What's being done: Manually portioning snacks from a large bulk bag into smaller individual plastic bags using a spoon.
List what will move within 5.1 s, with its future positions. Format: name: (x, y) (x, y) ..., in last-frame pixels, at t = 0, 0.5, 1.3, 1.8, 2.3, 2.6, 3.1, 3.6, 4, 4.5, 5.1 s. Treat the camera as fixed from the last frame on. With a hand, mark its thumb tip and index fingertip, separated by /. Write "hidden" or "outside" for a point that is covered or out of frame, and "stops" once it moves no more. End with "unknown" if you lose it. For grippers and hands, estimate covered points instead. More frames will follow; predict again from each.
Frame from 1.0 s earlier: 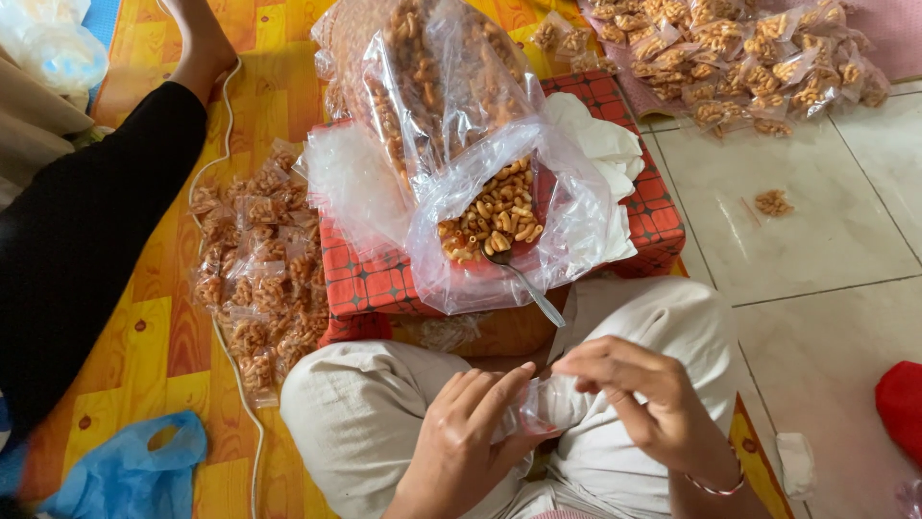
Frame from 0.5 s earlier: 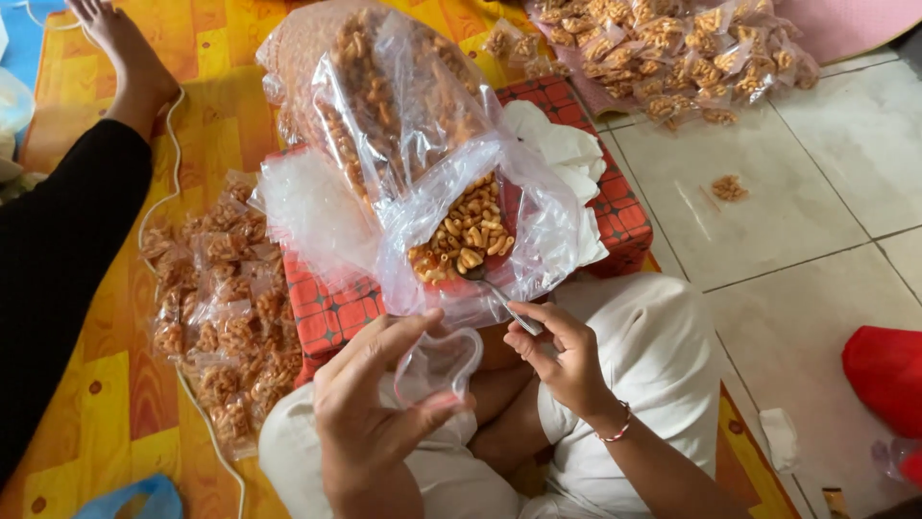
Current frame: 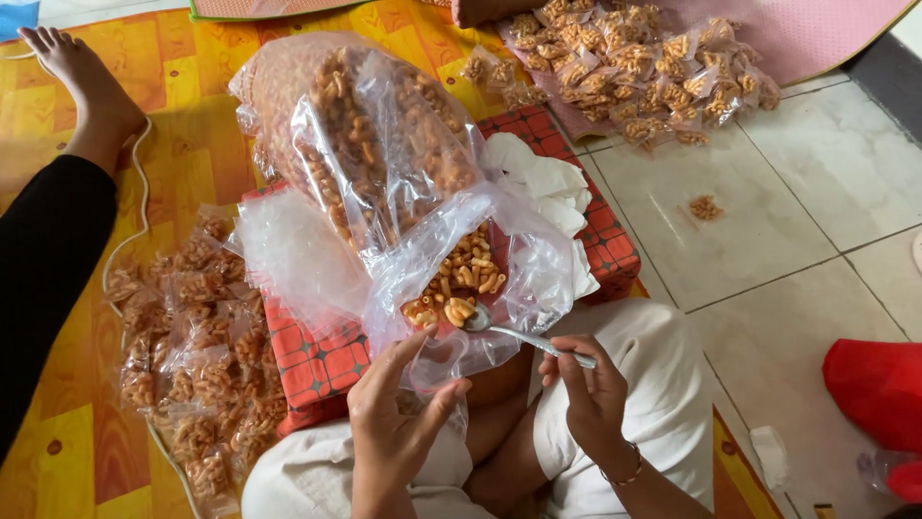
metal spoon: (527, 337) (607, 336) (557, 366) (576, 335) (480, 326) (477, 319) (473, 305) (468, 290) (468, 331) (545, 327) (507, 352)
small clear plastic bag: (436, 382) (477, 350) (481, 355) (459, 380) (446, 443) (468, 381) (453, 379) (450, 405) (444, 411) (492, 414) (493, 418)
left hand: (472, 386)/(433, 329) (497, 365)/(459, 316) (503, 364)/(470, 316) (484, 390)/(457, 338) (490, 453)/(443, 391) (476, 383)/(468, 345) (488, 392)/(450, 341) (467, 433)/(441, 381) (462, 444)/(438, 377) (489, 438)/(480, 396) (500, 447)/(481, 378)
right hand: (563, 360)/(553, 344) (679, 371)/(668, 343) (594, 396)/(578, 371) (613, 360)/(607, 340) (497, 353)/(492, 336) (479, 286)/(457, 256) (434, 296)/(453, 253) (504, 321)/(488, 297) (512, 364)/(495, 345) (607, 354)/(598, 334) (540, 370)/(546, 355)

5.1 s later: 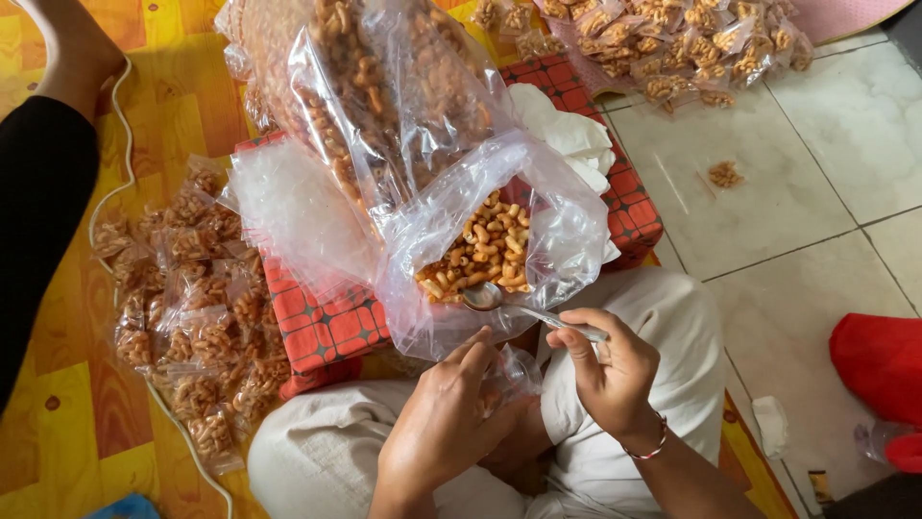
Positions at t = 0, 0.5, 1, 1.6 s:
metal spoon: (533, 313) (536, 309) (546, 314) (557, 305)
small clear plastic bag: (510, 381) (510, 382) (485, 374) (467, 369)
left hand: (517, 410)/(498, 339) (518, 413)/(496, 383) (502, 405)/(484, 359) (487, 401)/(464, 340)
right hand: (560, 332)/(567, 316) (563, 334)/(566, 316) (579, 338)/(583, 325) (586, 330)/(587, 313)

